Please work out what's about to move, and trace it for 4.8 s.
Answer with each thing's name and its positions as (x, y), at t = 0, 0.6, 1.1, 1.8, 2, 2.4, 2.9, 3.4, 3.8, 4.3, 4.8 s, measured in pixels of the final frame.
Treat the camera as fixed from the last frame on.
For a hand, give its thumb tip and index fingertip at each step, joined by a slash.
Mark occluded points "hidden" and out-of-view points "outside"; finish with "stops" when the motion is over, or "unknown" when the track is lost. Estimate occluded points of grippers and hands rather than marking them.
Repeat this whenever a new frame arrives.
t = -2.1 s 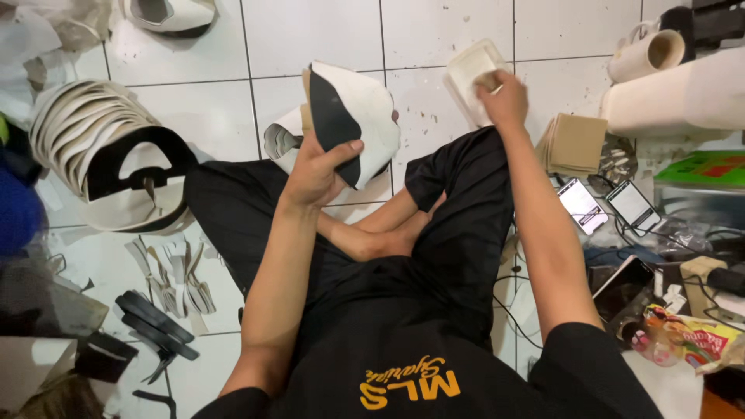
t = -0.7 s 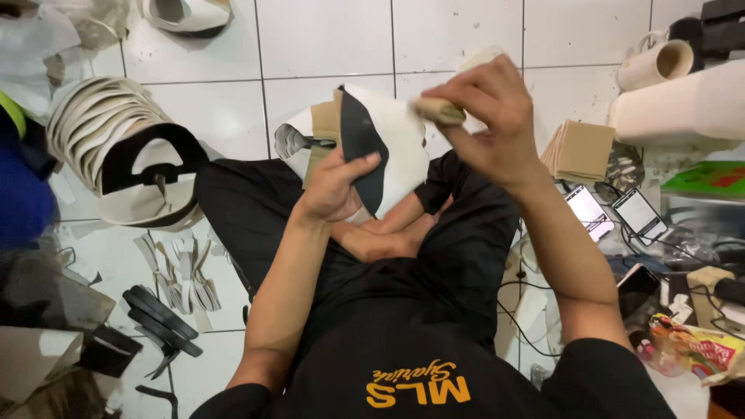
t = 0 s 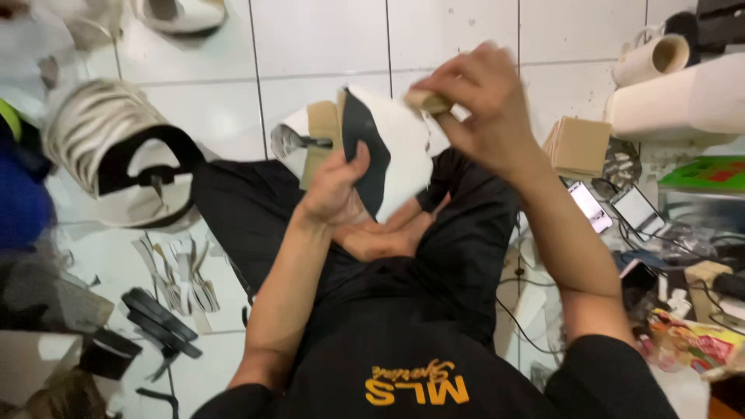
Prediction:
tan and white shoe upper with black trim: (384, 149) (356, 128) (363, 129) (351, 102) (338, 106) (361, 109) (362, 99) (374, 108) (365, 108) (369, 99) (372, 108)
folded tan glue sponge: (428, 101) (399, 176) (423, 141) (501, 74) (487, 77) (481, 84) (510, 66) (437, 72) (416, 99) (399, 121) (410, 123)
left hand: (359, 143)/(384, 146) (327, 119)/(376, 94) (364, 143)/(371, 117) (344, 138)/(344, 113) (334, 141)/(333, 98) (334, 107)/(364, 91) (340, 97)/(353, 74) (345, 100)/(383, 92) (343, 108)/(390, 100) (333, 107)/(380, 86) (331, 115)/(373, 92)
right hand: (422, 103)/(422, 95) (407, 174)/(399, 165) (411, 132)/(416, 119) (492, 80)/(501, 75) (485, 78)/(490, 77) (471, 95)/(484, 88) (495, 74)/(508, 68) (415, 84)/(438, 78) (398, 104)/(423, 100) (380, 128)/(394, 122) (401, 124)/(409, 118)

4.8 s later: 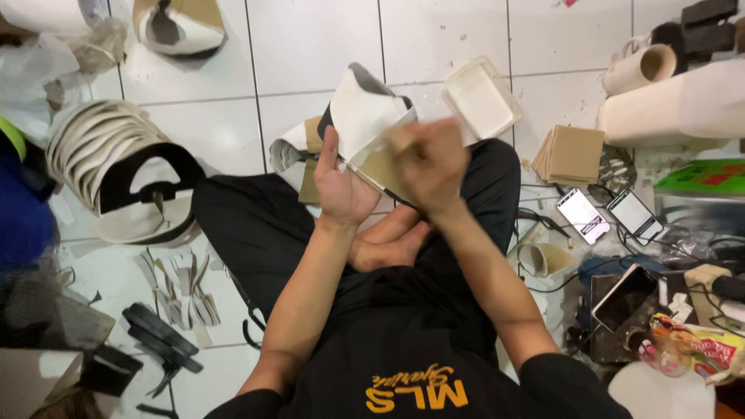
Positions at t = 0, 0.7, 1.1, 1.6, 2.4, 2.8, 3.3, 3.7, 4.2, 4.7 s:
tan and white shoe upper with black trim: (368, 128) (376, 133) (384, 162) (382, 153) (379, 150) (385, 148) (390, 150) (378, 139) (386, 166) (386, 148)
folded tan glue sponge: (404, 142) (385, 163) (406, 134) (386, 182) (419, 138) (429, 126) (412, 133) (386, 186) (442, 148) (429, 151)
left hand: (329, 136)/(369, 113) (347, 139)/(391, 130) (352, 145)/(405, 145) (352, 147)/(408, 173) (349, 150)/(401, 144) (350, 153)/(399, 156) (368, 161)/(404, 177) (343, 141)/(397, 135) (333, 143)/(379, 127) (353, 143)/(403, 129)
right hand: (396, 143)/(403, 137) (385, 162)/(388, 153) (396, 157)/(396, 148) (391, 179)/(389, 174) (406, 145)/(408, 140) (416, 136)/(422, 126) (403, 148)/(406, 134) (386, 182)/(388, 169) (431, 150)/(439, 142) (411, 155)/(422, 155)

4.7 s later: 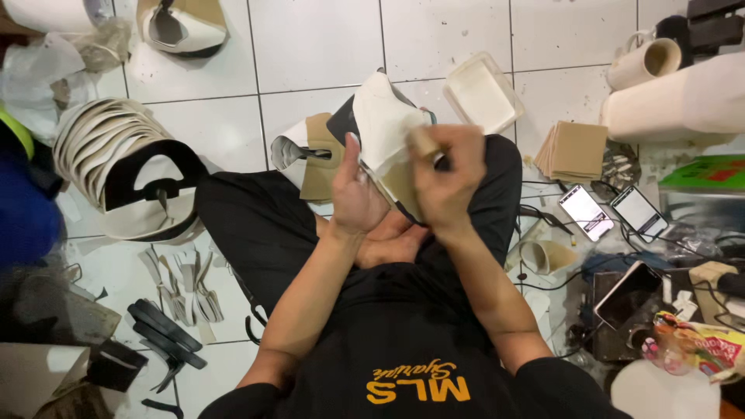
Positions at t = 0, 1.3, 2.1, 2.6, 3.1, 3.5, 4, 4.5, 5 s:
tan and white shoe upper with black trim: (382, 142) (382, 129) (373, 125) (361, 133) (341, 99) outside outside outside (253, 4)
folded tan glue sponge: (424, 144) (377, 182) (442, 133) (411, 132) (454, 69) (460, 112) (448, 123) (474, 103) (480, 87)
tan and white shoe upper with black trim: (312, 154) (312, 154) (312, 154) (312, 154) (312, 154) (312, 154) (312, 154) (312, 154) (330, 132)
left hand: (349, 137)/(398, 122) (350, 142)/(386, 127) (361, 158)/(370, 121) (354, 136)/(372, 117) (348, 113)/(347, 93) (267, 22)/(263, 7) (236, 33)/(235, 20) (259, 46)/(234, 18) (310, 153)/(293, 135)
right hand: (406, 148)/(417, 148) (386, 174)/(388, 174) (427, 139)/(430, 123) (401, 126)/(411, 117) (434, 81)/(449, 81) (449, 119)/(458, 116) (437, 130)/(446, 124) (458, 113)/(469, 103) (474, 96)/(484, 86)

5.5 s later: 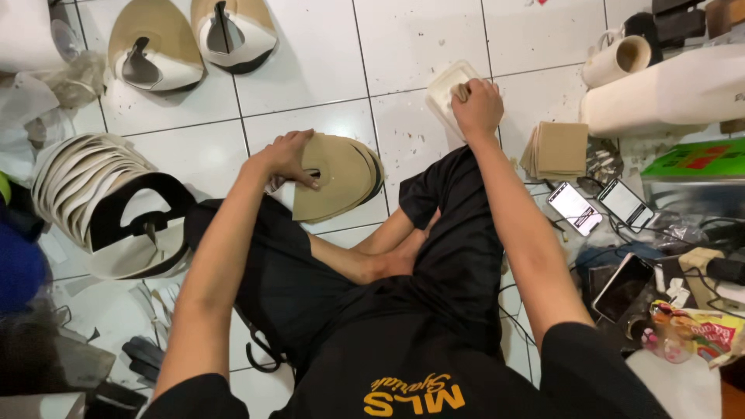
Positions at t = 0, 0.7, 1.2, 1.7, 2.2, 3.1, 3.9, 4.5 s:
folded tan glue sponge: (461, 92) (456, 100) (457, 98) (455, 103) (450, 107) (453, 73) (390, 116) (368, 180)
tan and white shoe upper with black trim: (326, 175) (290, 133) (266, 173) (273, 181) (269, 178) (273, 164) (296, 173) (278, 181)
left hand: (322, 194)/(315, 135) (278, 142)/(283, 124) (221, 141)/(255, 131) (259, 175)/(259, 140) (301, 156)/(281, 124) (326, 157)/(319, 135) (348, 171)/(347, 146) (336, 160)/(329, 140)
right hand: (456, 102)/(465, 97) (450, 109)/(463, 103) (448, 108)/(460, 101) (444, 109)/(454, 102) (442, 114)/(452, 105) (437, 87)/(442, 73) (383, 141)/(383, 129) (366, 195)/(361, 188)

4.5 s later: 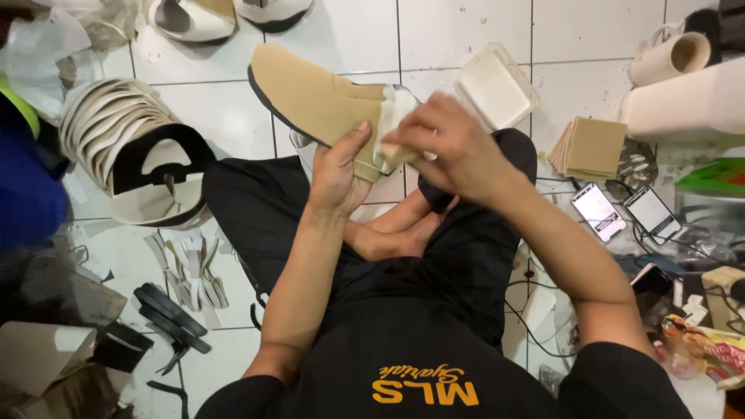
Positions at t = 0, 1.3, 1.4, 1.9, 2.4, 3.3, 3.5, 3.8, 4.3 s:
folded tan glue sponge: (399, 152) (425, 115) (401, 163) (431, 111) (403, 148) (412, 143) (404, 165) (394, 183) (435, 137)
tan and white shoe upper with black trim: (335, 111) (345, 112) (344, 108) (340, 107) (363, 127) (342, 121) (339, 118) (347, 121) (361, 124)
left hand: (366, 131)/(362, 110) (373, 137)/(373, 113) (368, 133)/(368, 111) (375, 145)/(365, 122) (316, 109)/(349, 89) (353, 133)/(366, 112) (346, 129)/(367, 109) (346, 131)/(367, 113) (367, 154)/(379, 131)
right hand: (395, 168)/(391, 160) (421, 136)/(410, 130) (417, 153)/(399, 151) (423, 119)/(429, 102) (393, 158)/(392, 146) (413, 157)/(402, 146) (406, 161)/(395, 156) (399, 175)/(391, 175) (446, 138)/(434, 129)

